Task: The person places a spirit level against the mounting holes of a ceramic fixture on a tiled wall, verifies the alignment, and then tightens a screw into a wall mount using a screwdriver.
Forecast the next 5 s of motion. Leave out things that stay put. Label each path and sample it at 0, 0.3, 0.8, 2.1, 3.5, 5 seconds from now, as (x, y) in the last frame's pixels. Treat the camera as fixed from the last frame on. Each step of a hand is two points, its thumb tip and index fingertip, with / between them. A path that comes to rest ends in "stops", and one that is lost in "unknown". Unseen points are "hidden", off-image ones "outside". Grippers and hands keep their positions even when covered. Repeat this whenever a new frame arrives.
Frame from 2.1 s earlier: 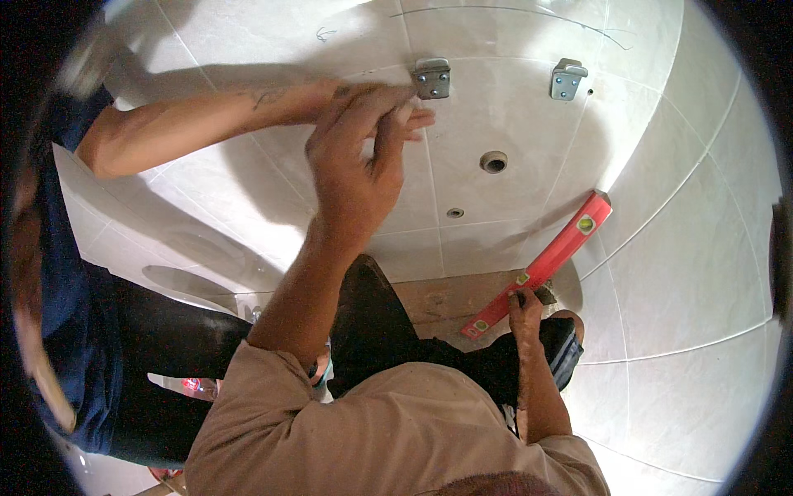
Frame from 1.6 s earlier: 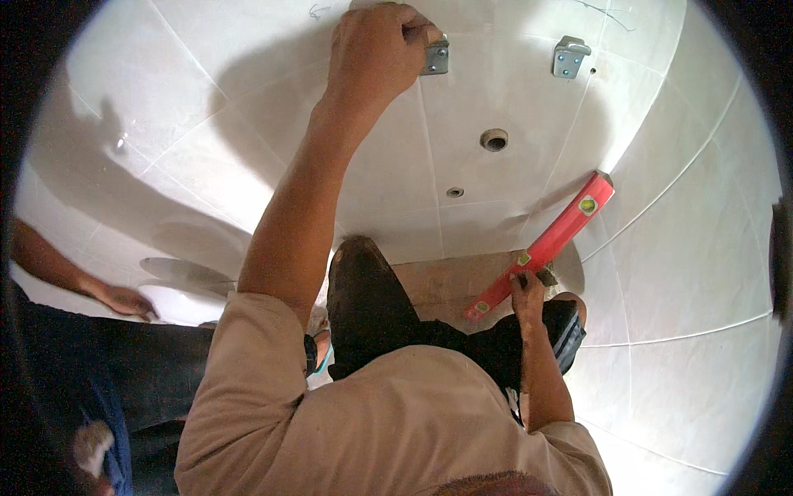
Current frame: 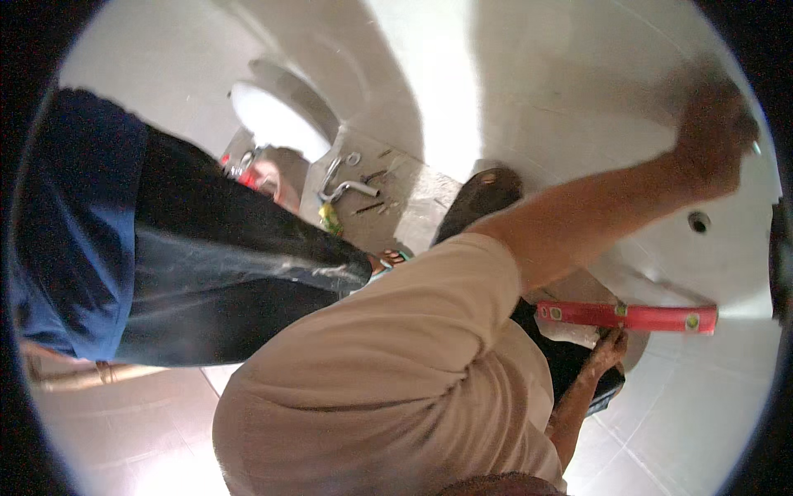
red spirit level: (626, 317) (636, 314) (652, 319) (652, 290) stops
right hand: (614, 324)/(611, 327) (615, 321)/(612, 324) (608, 319)/(609, 319) (447, 400)/(443, 404) (462, 436)/(464, 436) (742, 269)/(751, 263)

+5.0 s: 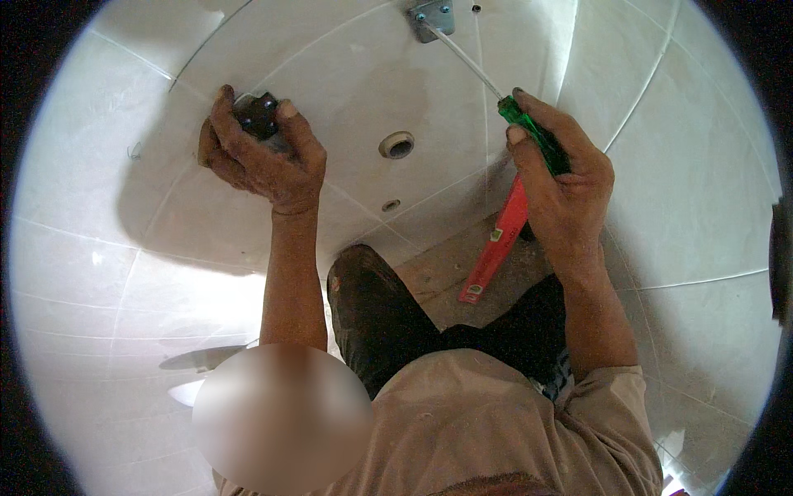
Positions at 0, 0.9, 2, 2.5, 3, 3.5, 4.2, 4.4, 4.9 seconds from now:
green-handled screwdriver: (506, 105) (395, 102) (264, 88) (263, 103) (294, 100) (300, 113) (380, 112) (387, 110) (412, 101)
left hand: (291, 99)/(227, 89) (296, 99)/(229, 91) (454, 124)/(460, 111) (462, 28)/(491, 49) (456, 36)/(491, 50) (453, 33)/(487, 45) (447, 34)/(484, 43) (438, 29)/(473, 34) (440, 29)/(468, 31)
right hand: (520, 133)/(521, 101) (524, 125)/(507, 84) (517, 107)/(516, 92) (524, 114)/(518, 116) (525, 101)/(519, 104) (519, 99)/(501, 87) (516, 112)/(518, 91) (504, 103)/(505, 75) (505, 102)/(522, 73)

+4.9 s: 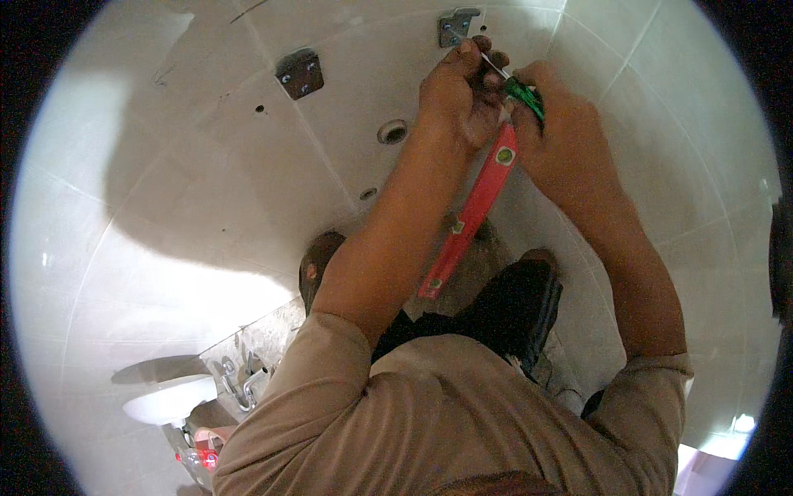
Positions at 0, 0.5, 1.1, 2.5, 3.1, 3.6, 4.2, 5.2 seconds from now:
green-handled screwdriver: (508, 82) (509, 85) (520, 96) (524, 85) (531, 84) (534, 78) (524, 73) (504, 112)
left hand: (462, 41)/(482, 47) (461, 41)/(481, 44) (476, 53)/(492, 56) (476, 42)/(486, 43) (484, 42)/(495, 44) (482, 38)/(496, 39) (481, 35)/(495, 37) (476, 60)/(481, 71)
right hand: (514, 101)/(527, 83) (511, 101)/(522, 80) (528, 110)/(536, 104) (532, 93)/(533, 93) (540, 96)/(544, 81) (531, 102)/(537, 88) (531, 96)/(539, 70) (510, 133)/(513, 116)

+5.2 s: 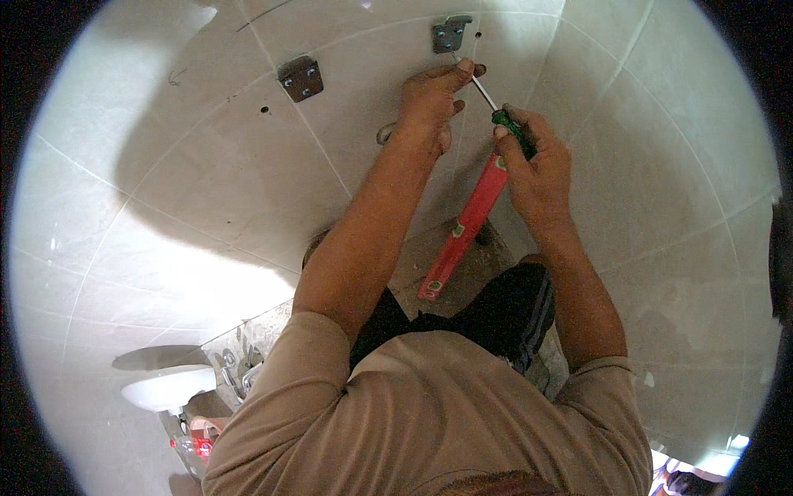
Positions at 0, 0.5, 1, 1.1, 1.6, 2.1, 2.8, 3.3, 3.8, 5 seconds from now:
green-handled screwdriver: (496, 112) (496, 110) (502, 104) (502, 99) (505, 105) (504, 99) (510, 107) (451, 142) (380, 136) (348, 140)
left hand: (468, 62)/(475, 73) (470, 59)/(475, 67) (472, 53)/(481, 64) (462, 50)/(476, 58) (466, 57)/(481, 63) (454, 54)/(471, 59) (474, 62)/(493, 68) (425, 97)/(446, 103) (335, 96)/(362, 98) (317, 94)/(337, 103)
right hand: (500, 132)/(504, 115) (499, 126)/(501, 113) (506, 126)/(513, 101) (511, 118)/(516, 91) (512, 120)/(508, 101) (512, 123)/(518, 103) (523, 129)/(524, 108) (463, 168)/(471, 150) (395, 157)/(398, 140) (365, 182)/(351, 145)

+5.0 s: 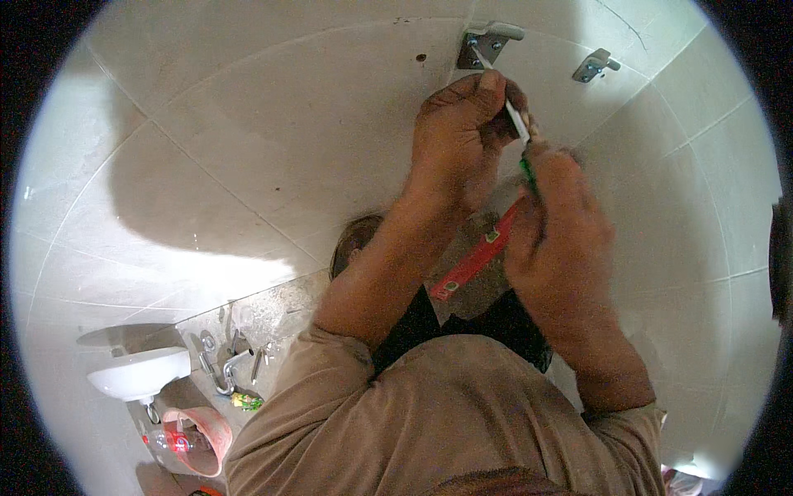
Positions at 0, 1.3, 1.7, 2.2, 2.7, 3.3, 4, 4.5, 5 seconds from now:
green-handled screwdriver: (524, 144) (564, 155) (540, 164) (530, 161) (529, 162) (528, 160) (531, 157) (530, 155) (523, 154)
left hand: (496, 77)/(513, 97) (504, 77)/(535, 95) (508, 96)/(522, 102) (499, 94)/(511, 96) (498, 91)/(510, 100) (496, 90)/(514, 105) (483, 84)/(509, 94) (491, 79)/(510, 97) (485, 79)/(499, 89)
right hand: (534, 195)/(533, 152) (563, 184)/(568, 153) (549, 193)/(552, 166) (537, 186)/(538, 163) (540, 181)/(533, 156) (537, 179)/(539, 148) (543, 195)/(537, 161) (555, 182)/(540, 154) (554, 193)/(533, 157)

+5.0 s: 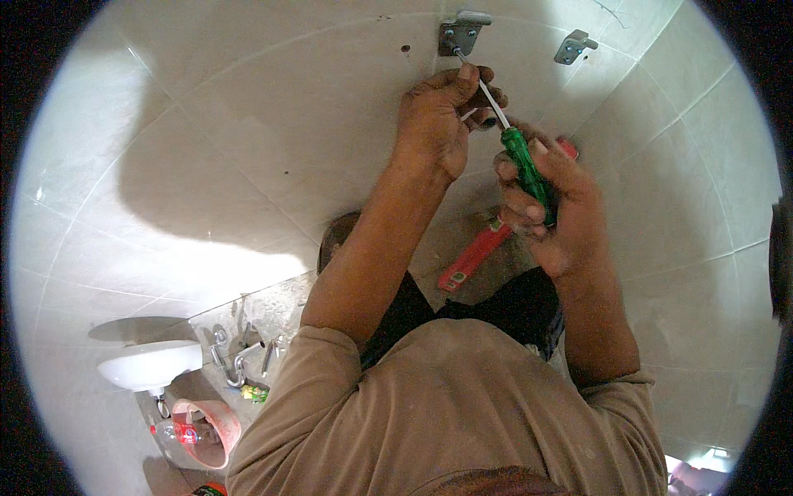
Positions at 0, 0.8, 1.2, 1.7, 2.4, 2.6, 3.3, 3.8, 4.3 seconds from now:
left hand: (469, 65)/(484, 74) (468, 65)/(478, 75) (469, 68)/(480, 78) (480, 69)/(484, 78) (474, 77)/(482, 80) (467, 71)/(476, 78) (476, 77)/(480, 88) stops
right hand: (537, 159)/(515, 129) (517, 156)/(520, 119) (523, 158)/(522, 124) (524, 162)/(530, 130) (514, 169)/(526, 141) (522, 163)/(514, 144) (533, 161)/(537, 136) (529, 160)/(518, 142) (528, 162)/(531, 132)

